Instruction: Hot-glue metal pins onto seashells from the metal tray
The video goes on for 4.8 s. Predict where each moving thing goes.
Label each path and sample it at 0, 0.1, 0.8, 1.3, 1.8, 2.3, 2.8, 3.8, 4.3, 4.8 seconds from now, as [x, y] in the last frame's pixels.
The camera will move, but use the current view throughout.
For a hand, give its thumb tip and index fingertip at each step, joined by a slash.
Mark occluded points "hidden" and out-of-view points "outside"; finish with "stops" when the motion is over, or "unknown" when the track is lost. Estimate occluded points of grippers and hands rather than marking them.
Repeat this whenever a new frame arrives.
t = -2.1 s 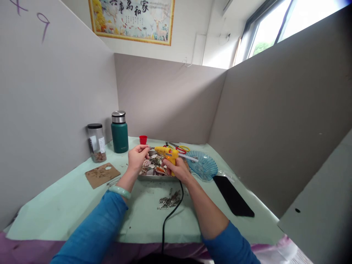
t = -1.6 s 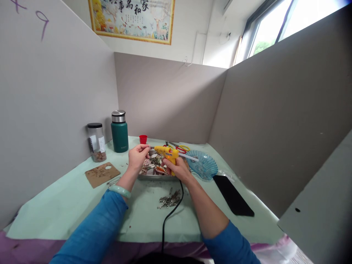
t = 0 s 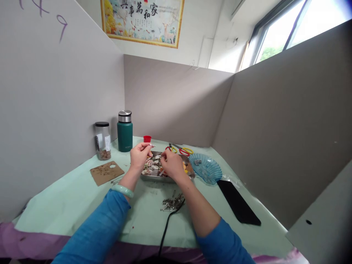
small seashell: [151, 145] [152, 146] [157, 148] [158, 149] [159, 149] [159, 149] [158, 149] [152, 144] stops
left hand: [152, 145]/[151, 145] [153, 146]/[152, 146] [159, 149]/[156, 148] [160, 150]/[158, 149] [160, 150]/[159, 149] [160, 149]/[158, 149] [160, 149]/[159, 148] [152, 144]/[151, 144] stops
right hand: [164, 158]/[161, 157] [168, 157]/[167, 155] [162, 153]/[164, 153] [163, 153]/[165, 154] [163, 153]/[166, 154] [164, 152]/[165, 152] [164, 151]/[164, 153] [159, 173]/[157, 173] [161, 176]/[156, 178] [162, 166]/[160, 165]

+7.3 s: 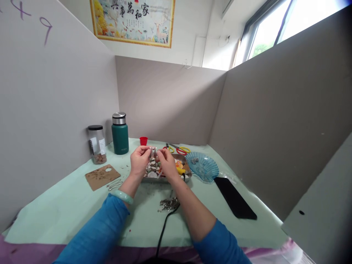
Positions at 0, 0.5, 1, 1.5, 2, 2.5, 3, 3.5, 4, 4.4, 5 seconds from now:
small seashell: [151, 148] [152, 148] [153, 149] [153, 150] [154, 150] [155, 150] [158, 151] [162, 151] stops
small metal pin: [156, 150] [156, 154] [156, 154] [159, 151] [159, 150] [159, 150] [161, 151] stops
left hand: [152, 148]/[150, 148] [153, 149]/[152, 149] [155, 150]/[152, 149] [155, 150]/[152, 149] [155, 151]/[153, 150] [156, 152]/[154, 151] [157, 153]/[157, 152] [158, 155]/[160, 151] [159, 153]/[160, 154] stops
right hand: [158, 151]/[157, 152] [156, 154]/[157, 156] [157, 155]/[158, 158] [160, 151]/[159, 154] [162, 152]/[160, 154] [162, 151]/[160, 151] [163, 153]/[162, 152] [166, 152]/[164, 152] [166, 153]/[163, 152] stops

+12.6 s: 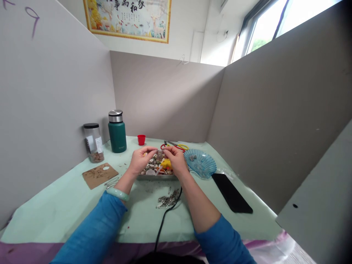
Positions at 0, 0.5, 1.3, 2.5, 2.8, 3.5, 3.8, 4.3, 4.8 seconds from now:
right hand: [164, 151]/[163, 150] [164, 151]/[163, 149] [165, 151]/[163, 150] [161, 154]/[158, 156] [161, 153]/[159, 155] [161, 153]/[160, 156] [161, 153]/[160, 157] [164, 150]/[162, 152] [163, 151]/[162, 152]

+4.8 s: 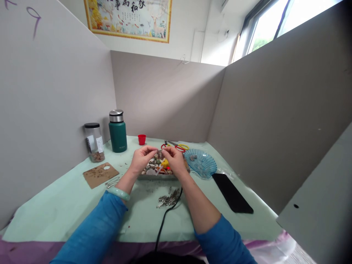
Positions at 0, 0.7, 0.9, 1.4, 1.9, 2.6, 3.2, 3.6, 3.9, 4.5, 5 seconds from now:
small seashell: [160, 150] [159, 150] [159, 150] [159, 150] [160, 150] [173, 148] [170, 148] [164, 150] [163, 151] [162, 151] [166, 149]
small metal pin: [162, 150] [160, 151] [160, 151] [161, 150] [162, 150] [174, 148] [172, 148] [166, 150] [164, 151] [163, 152] [168, 149]
right hand: [163, 151]/[162, 152] [161, 152]/[162, 153] [161, 152]/[162, 153] [162, 150]/[162, 153] [164, 151]/[163, 154] [176, 146]/[175, 149] [173, 147]/[173, 149] [168, 149]/[167, 152] [166, 151]/[165, 154] [165, 151]/[164, 155] [170, 149]/[169, 151]

